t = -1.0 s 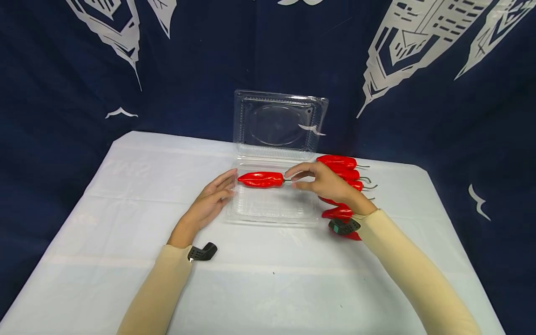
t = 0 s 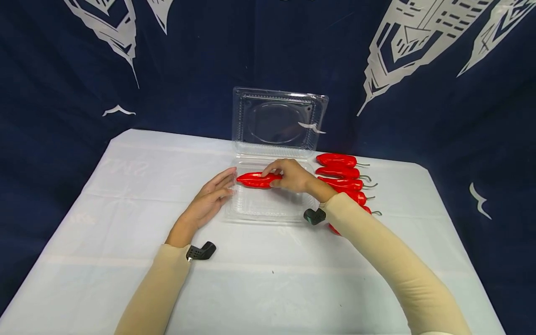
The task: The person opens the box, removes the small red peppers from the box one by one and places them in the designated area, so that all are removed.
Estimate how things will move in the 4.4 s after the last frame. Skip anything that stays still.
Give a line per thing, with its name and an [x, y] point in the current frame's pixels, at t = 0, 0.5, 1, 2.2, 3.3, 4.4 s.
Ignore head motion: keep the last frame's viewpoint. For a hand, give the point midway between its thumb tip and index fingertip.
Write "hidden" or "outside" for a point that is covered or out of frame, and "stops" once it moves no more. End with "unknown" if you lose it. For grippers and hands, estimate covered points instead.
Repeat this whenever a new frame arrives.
small red pepper: [260, 181] [259, 188] [259, 191] [271, 184] [306, 183] [343, 219]
right hand: [273, 181] [272, 191] [270, 193] [282, 187] [314, 187] [349, 218]

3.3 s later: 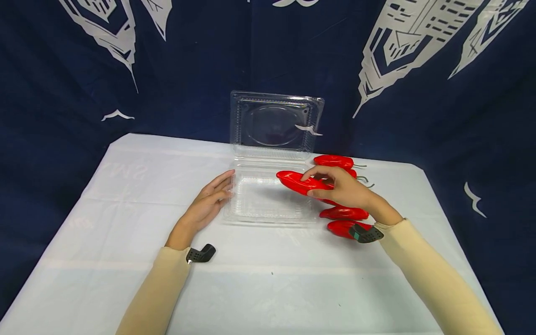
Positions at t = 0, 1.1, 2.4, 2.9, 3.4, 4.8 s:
small red pepper: [303, 184] [340, 219] [363, 248] [357, 254] [357, 252] [356, 245]
right hand: [311, 188] [346, 218] [373, 248] [366, 254] [367, 254] [369, 248]

